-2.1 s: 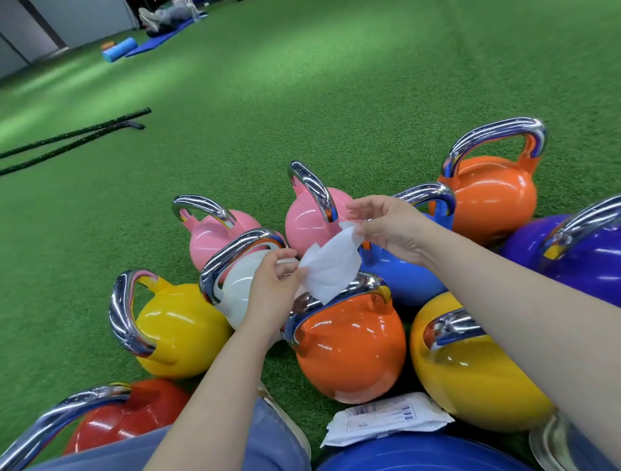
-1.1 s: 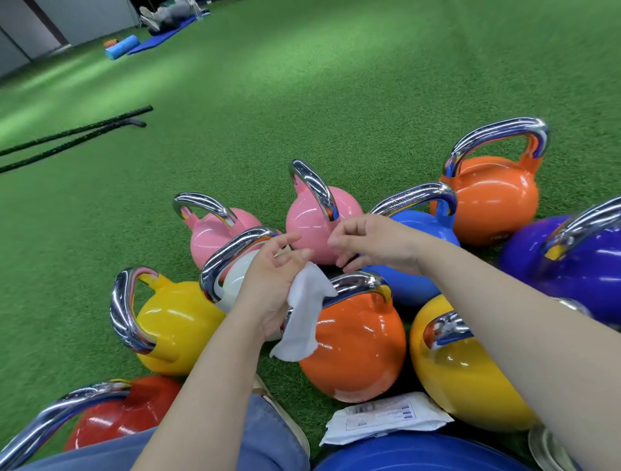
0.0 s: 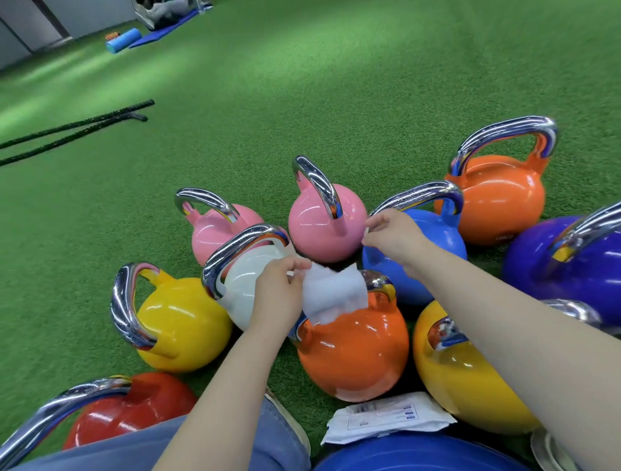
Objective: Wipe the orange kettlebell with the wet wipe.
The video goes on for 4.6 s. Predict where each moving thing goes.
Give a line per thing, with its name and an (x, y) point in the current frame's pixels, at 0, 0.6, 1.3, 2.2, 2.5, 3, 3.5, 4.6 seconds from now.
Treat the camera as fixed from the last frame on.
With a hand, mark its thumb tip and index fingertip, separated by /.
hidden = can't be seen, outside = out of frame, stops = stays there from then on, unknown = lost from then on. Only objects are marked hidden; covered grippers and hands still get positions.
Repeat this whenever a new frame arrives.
white wet wipe: (333, 291) (325, 303) (365, 288) (397, 306) (399, 307) (396, 304) (383, 281) (382, 305)
left hand: (297, 265)/(312, 267) (298, 288)/(295, 313) (357, 268)/(335, 279) (403, 288)/(380, 286) (399, 294)/(377, 297) (389, 278)/(377, 287) (375, 251)/(367, 280) (397, 276)/(393, 296)
right hand: (367, 237)/(362, 226) (305, 286)/(313, 290) (349, 268)/(356, 282) (396, 296)/(387, 291) (398, 300)/(394, 301) (396, 297)/(384, 294) (385, 283)/(375, 276) (352, 321)/(395, 298)

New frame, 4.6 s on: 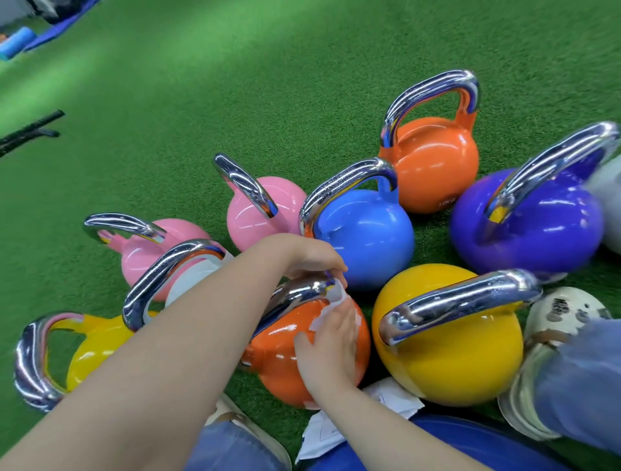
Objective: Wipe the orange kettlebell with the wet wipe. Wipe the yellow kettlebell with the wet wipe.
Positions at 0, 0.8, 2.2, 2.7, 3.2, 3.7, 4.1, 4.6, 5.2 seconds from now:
white wet wipe: (332, 304) (329, 285) (247, 326) (268, 353) (253, 359) (261, 298) (314, 300) (394, 304) (384, 319)
left hand: (342, 269)/(343, 291) (324, 281)/(324, 299) (237, 317)/(232, 306) (233, 358)/(249, 343) (260, 340)/(250, 345) (290, 311)/(259, 297) (346, 267)/(328, 262) (370, 259)/(406, 269) (351, 286)/(382, 276)
right hand: (302, 329)/(345, 293) (308, 330)/(330, 283) (311, 355)/(297, 327) (312, 355)/(293, 322) (315, 353)/(293, 318) (320, 354)/(294, 321) (338, 367)/(316, 347) (386, 374)/(379, 384) (388, 348)/(384, 360)

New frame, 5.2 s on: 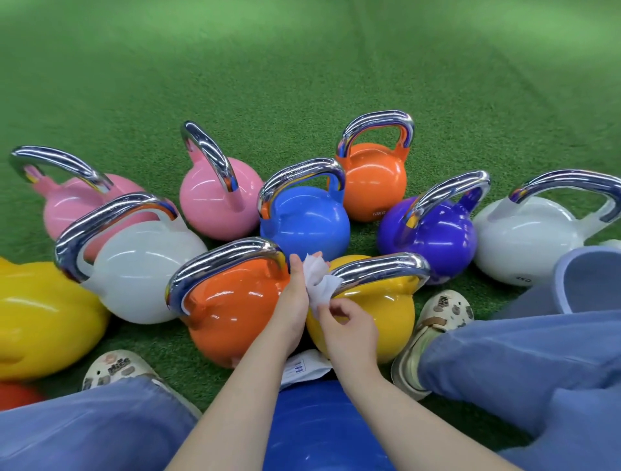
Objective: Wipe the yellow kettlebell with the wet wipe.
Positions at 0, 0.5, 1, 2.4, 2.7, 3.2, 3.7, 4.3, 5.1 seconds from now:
white wet wipe: (319, 280) (332, 301) (319, 297) (315, 291) (312, 292) (325, 298) (316, 317) (318, 297) (391, 264)
left hand: (299, 246)/(322, 252) (288, 282)/(314, 286) (322, 316)/(329, 293) (335, 293)/(336, 278) (336, 291)/(332, 283) (343, 304)/(342, 292) (328, 307)/(329, 296) (346, 294)/(334, 280) (367, 294)/(367, 277)
right hand: (319, 302)/(314, 311) (352, 315)/(344, 315) (328, 325)/(327, 289) (358, 325)/(359, 287) (365, 325)/(359, 289) (361, 326)/(359, 288) (364, 327)/(359, 289) (364, 326)/(360, 288) (408, 315)/(405, 297)

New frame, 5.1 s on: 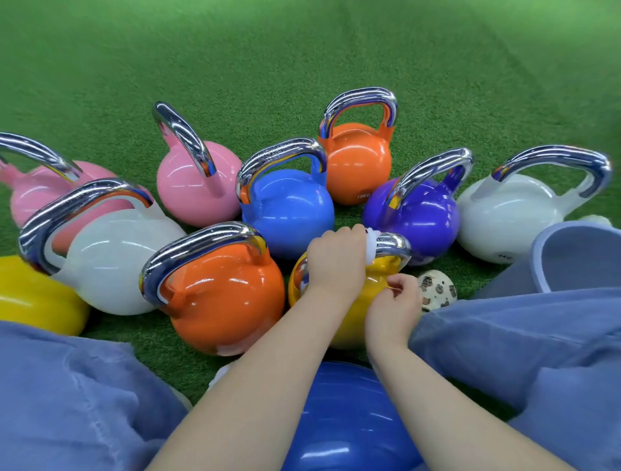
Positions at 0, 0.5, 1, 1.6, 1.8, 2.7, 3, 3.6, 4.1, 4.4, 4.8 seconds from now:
white wet wipe: (371, 245) (353, 254) (366, 259) (380, 266) (348, 279) (378, 263) (386, 258) (391, 267) (404, 255) (396, 234) (343, 246)
left hand: (348, 276)/(348, 259) (357, 262)/(346, 203) (280, 248)/(298, 240) (299, 237)/(313, 235) (297, 238)/(314, 233) (312, 224)/(325, 222) (323, 223)/(332, 229) (327, 239)/(333, 246) (333, 252)/(330, 248) (331, 252)/(328, 246) (326, 255)/(326, 248)
right hand: (389, 295)/(386, 277) (385, 241)/(375, 220) (303, 245)/(315, 252) (340, 234)/(356, 257) (299, 262)/(318, 265) (320, 233)/(323, 251) (385, 228)/(387, 240) (399, 267)/(399, 262) (389, 258)/(392, 251) (391, 249)/(388, 238) (352, 256)/(341, 235)

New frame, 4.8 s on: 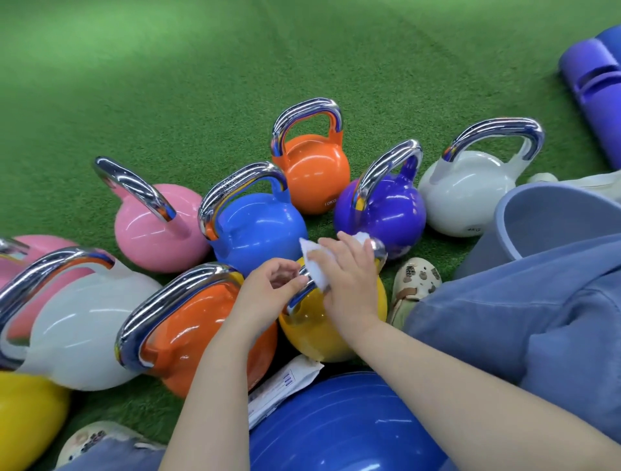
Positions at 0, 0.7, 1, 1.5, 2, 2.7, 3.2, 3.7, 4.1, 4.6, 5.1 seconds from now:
white wet wipe: (320, 261) (359, 240) (347, 247) (341, 251) (306, 268) (295, 280) (288, 308) (286, 317) (289, 313) (295, 308) (307, 291)
left hand: (305, 275)/(304, 267) (295, 259)/(304, 245) (333, 266)/(343, 244) (333, 279)/(322, 279) (256, 259)/(261, 251) (254, 287)/(267, 276) (254, 302)/(268, 289) (277, 327)/(290, 340) (303, 322)/(296, 306) (307, 299)/(296, 289) (315, 309)/(310, 291)
right hand: (331, 269)/(316, 250) (344, 282)/(358, 233) (348, 274)/(338, 238) (358, 231)/(336, 238) (293, 266)/(288, 271) (258, 283)/(285, 294) (302, 308)/(296, 296) (300, 335)/(303, 304) (328, 335)/(306, 319) (364, 302)/(355, 280) (363, 304)/(355, 283)

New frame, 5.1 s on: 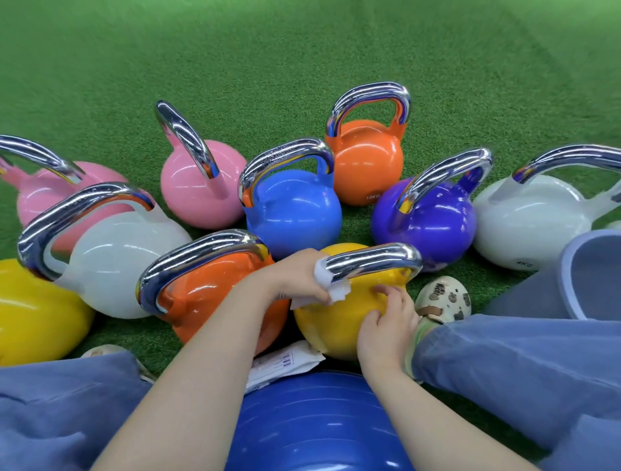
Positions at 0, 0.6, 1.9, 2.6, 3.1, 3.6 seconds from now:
white wet wipe: (327, 284) (379, 249) (377, 257) (393, 269) (403, 266) (405, 280)
left hand: (330, 302)/(330, 284) (410, 254)/(410, 250) (366, 208)/(372, 204) (353, 221)/(363, 203) stops
right hand: (381, 311)/(378, 288) (453, 288)/(454, 269) (388, 226)/(389, 257) (378, 251)/(381, 254) (410, 253)/(395, 260) (383, 272)/(387, 285)

